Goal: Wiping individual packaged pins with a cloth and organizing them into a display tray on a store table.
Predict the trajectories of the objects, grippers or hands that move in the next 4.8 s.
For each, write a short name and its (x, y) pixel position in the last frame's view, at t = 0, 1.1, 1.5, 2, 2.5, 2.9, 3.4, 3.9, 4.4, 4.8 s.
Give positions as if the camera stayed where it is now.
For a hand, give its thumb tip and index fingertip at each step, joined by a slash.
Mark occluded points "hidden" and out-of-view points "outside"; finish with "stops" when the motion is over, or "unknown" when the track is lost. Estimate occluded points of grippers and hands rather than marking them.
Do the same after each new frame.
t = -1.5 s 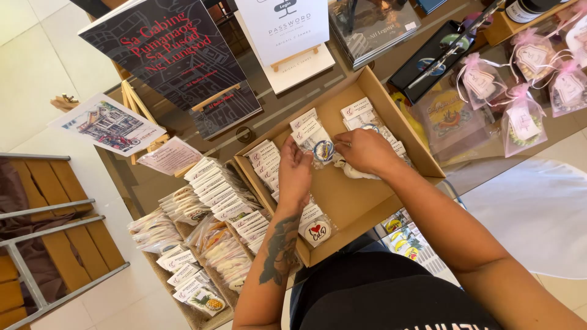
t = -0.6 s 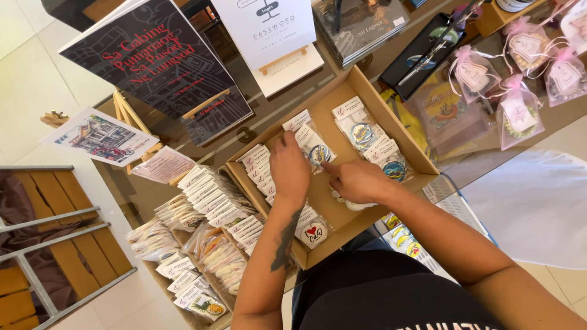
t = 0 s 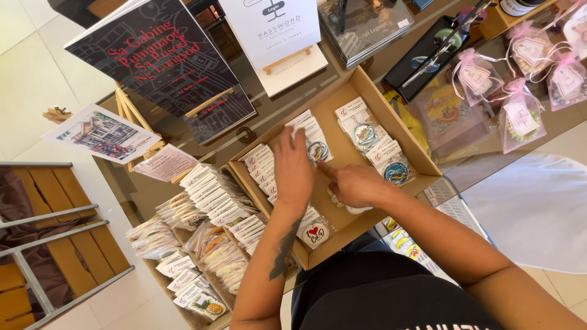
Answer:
cream and yellow cloth: (352, 204) (356, 193) (361, 206) (358, 199) (428, 159) (439, 159) (431, 150) (388, 194) (369, 210) (372, 201)
packaged round blue pin: (313, 143) (307, 138) (318, 142) (318, 140) (327, 139) (327, 139) (327, 139) (327, 139) hidden hidden
packaged round blue pin: (391, 164) (391, 164) (391, 164) (391, 164) (391, 164) (420, 164) (406, 151) (336, 156) (329, 152) (333, 147)
left hand: (298, 159)/(304, 130) (312, 172)/(310, 143) (322, 170)/(316, 143) (328, 167)/(322, 140) (379, 167)/(370, 152) (382, 162)/(381, 139) (371, 151)/(366, 141) (319, 148)/(313, 141) (318, 151)/(304, 130) (339, 166)/(320, 138)
right hand: (331, 187)/(322, 167) (342, 187)/(337, 164) (344, 199)/(343, 187) (341, 194)/(340, 177) (424, 157)/(424, 144) (441, 156)/(438, 142) (433, 152)/(429, 138) (379, 179)/(373, 171) (351, 196)/(346, 173) (359, 190)/(354, 164)

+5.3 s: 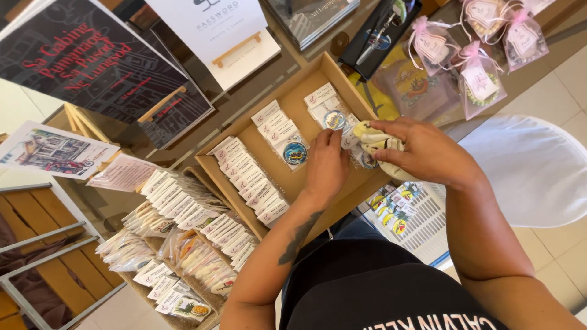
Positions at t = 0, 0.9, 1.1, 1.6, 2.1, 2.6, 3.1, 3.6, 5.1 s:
cream and yellow cloth: (382, 149) (356, 176) (347, 178) (331, 190) (333, 185) (382, 156) (379, 159) (354, 135) (347, 181)
packaged round blue pin: (359, 149) (302, 149) (291, 160) (294, 169) (298, 165) (285, 155) hidden hidden hidden
packaged round blue pin: (330, 115) (330, 115) (330, 115) (330, 115) (330, 115) (330, 115) (334, 124) (320, 124) hidden
left hand: (348, 153)/(342, 132) (289, 144)/(283, 132) (286, 155)/(282, 143) (285, 162)/(283, 155) (287, 156)/(282, 139) (332, 140)/(320, 121) (327, 125)/(306, 100) (314, 124)/(306, 118) (303, 154)/(297, 135)
right hand: (374, 154)/(370, 127) (357, 173)/(348, 169) (343, 170)/(338, 167) (326, 178)/(314, 171) (334, 176)/(322, 167) (387, 148)/(377, 134) (376, 152)/(366, 139) (350, 137)/(344, 120) (348, 179)/(340, 168)

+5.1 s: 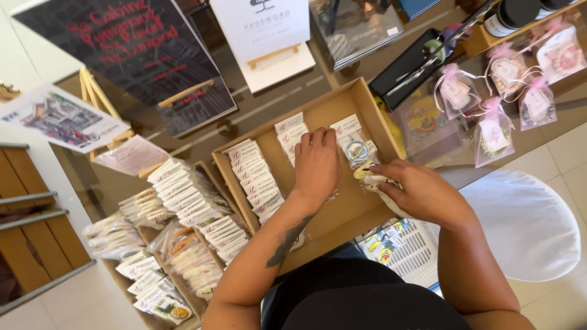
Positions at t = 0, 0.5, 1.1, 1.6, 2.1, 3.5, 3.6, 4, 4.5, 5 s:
cream and yellow cloth: (379, 187) (403, 179) (388, 179) (372, 180) (399, 167) (381, 182) (377, 186) (365, 190) (360, 168) (337, 162)
packaged round blue pin: (352, 141) (363, 141) (343, 157) (333, 180) hidden (325, 166) (325, 166) (325, 166) hidden hidden
packaged round blue pin: (403, 157) (403, 157) (403, 157) (403, 157) (403, 157) (341, 188) (341, 195) (337, 200) (340, 206) (325, 209)
left hand: (334, 152)/(332, 132) (353, 136)/(349, 129) (335, 156)/(328, 141) (323, 179)/(320, 170) (343, 166)/(340, 149) (334, 186)/(334, 170) (335, 194)/(336, 180) (328, 193)/(330, 174) (343, 188)/(335, 156) (323, 197)/(292, 159)
right hand: (382, 186)/(372, 173) (406, 175)/(395, 163) (390, 175)/(378, 168) (374, 178)/(365, 172) (404, 165)/(396, 154) (378, 169)/(375, 170) (372, 172)/(369, 173) (355, 175)/(351, 174) (349, 163)/(347, 152) (335, 152)/(327, 146)

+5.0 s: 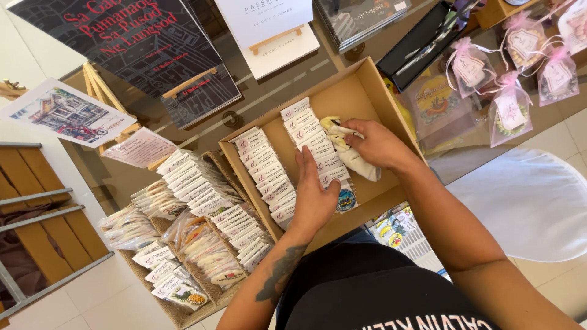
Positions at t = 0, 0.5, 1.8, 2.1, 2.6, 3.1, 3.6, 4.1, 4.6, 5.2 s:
cream and yellow cloth: (350, 149) (348, 141) (332, 135) (354, 137) (353, 154) (335, 138) (336, 133) (331, 141) (336, 147) (348, 145)
left hand: (338, 184)/(305, 147) (336, 183)/(302, 148) (332, 182)/(297, 149) (331, 181)/(296, 147) (331, 182)/(294, 146) (313, 158)/(278, 126) (307, 155)/(273, 125) (304, 152)/(270, 125) (304, 150)/(269, 123) (320, 164)/(287, 126)
right hand: (348, 140)/(339, 134) (348, 133)/(339, 128) (328, 126)/(308, 112) (356, 128)/(339, 116) (352, 144)/(338, 133) (334, 128)/(322, 116) (336, 124)/(324, 110) (326, 126)/(304, 112) (336, 138)/(322, 124) (349, 134)/(338, 117)

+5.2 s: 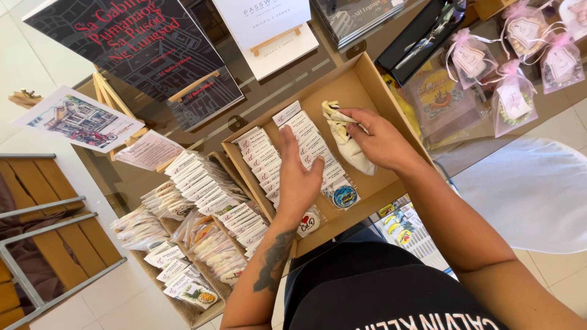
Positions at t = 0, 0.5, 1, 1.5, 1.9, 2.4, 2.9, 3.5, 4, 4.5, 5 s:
cream and yellow cloth: (349, 140) (368, 150) (492, 183) (525, 220) (485, 239) (469, 255) (496, 242) (490, 214) (420, 167) (385, 152) (372, 151)
packaged yellow heart-print pin: hidden hidden hidden (428, 237) (428, 237) (434, 241) (460, 225) (465, 168) (395, 119) (367, 98) (359, 100)
left hand: (321, 160)/(286, 127) (369, 166)/(357, 123) (463, 188)/(467, 164) (478, 219)/(487, 211) (448, 222)/(450, 217) (437, 226)/(439, 225) (463, 210)/(464, 204) (460, 155)/(462, 148) (392, 124)/(384, 113) (360, 102)/(357, 94) (347, 105)/(342, 96)
right hand: (349, 130)/(337, 113) (366, 165)/(369, 130) (505, 184)/(500, 161) (529, 222)/(531, 205) (486, 236)/(490, 231) (471, 249)/(472, 247) (496, 235)/(499, 233) (493, 203)/(484, 192) (420, 151)/(415, 144) (385, 133)/(382, 125) (371, 133)/(369, 125)

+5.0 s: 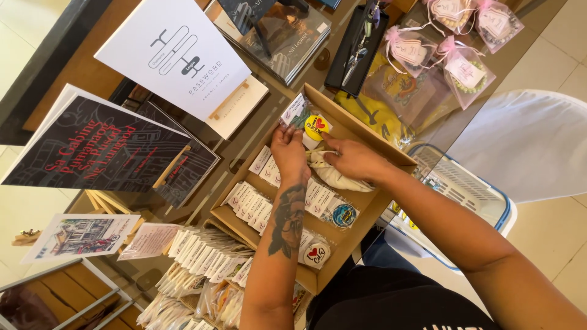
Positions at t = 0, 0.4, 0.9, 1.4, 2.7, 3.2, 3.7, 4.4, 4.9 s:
cream and yellow cloth: (336, 173) (336, 172) (358, 158) (447, 164) (459, 219) (459, 220) (458, 219) (480, 206) (485, 208)
packaged yellow heart-print pin: (309, 120) (309, 120) (313, 105) stops
packaged yellow heart-print pin: hidden hidden hidden hidden (444, 208) (444, 208) (442, 207) (455, 191) (458, 190)
left hand: (298, 131)/(290, 123) (307, 132)/(282, 126) (346, 132)/(316, 112) (441, 150)/(425, 122) (442, 198)/(452, 190) (435, 197)/(445, 193) (443, 198)/(445, 199) (463, 187)/(446, 170) (459, 188)/(442, 165)
right hand: (326, 157)/(324, 146) (325, 153)/(325, 146) (356, 142)/(345, 124) (447, 158)/(439, 140) (460, 216)/(461, 210) (460, 216)/(460, 211) (460, 216)/(460, 210) (473, 203)/(480, 194) (477, 206)/(479, 183)

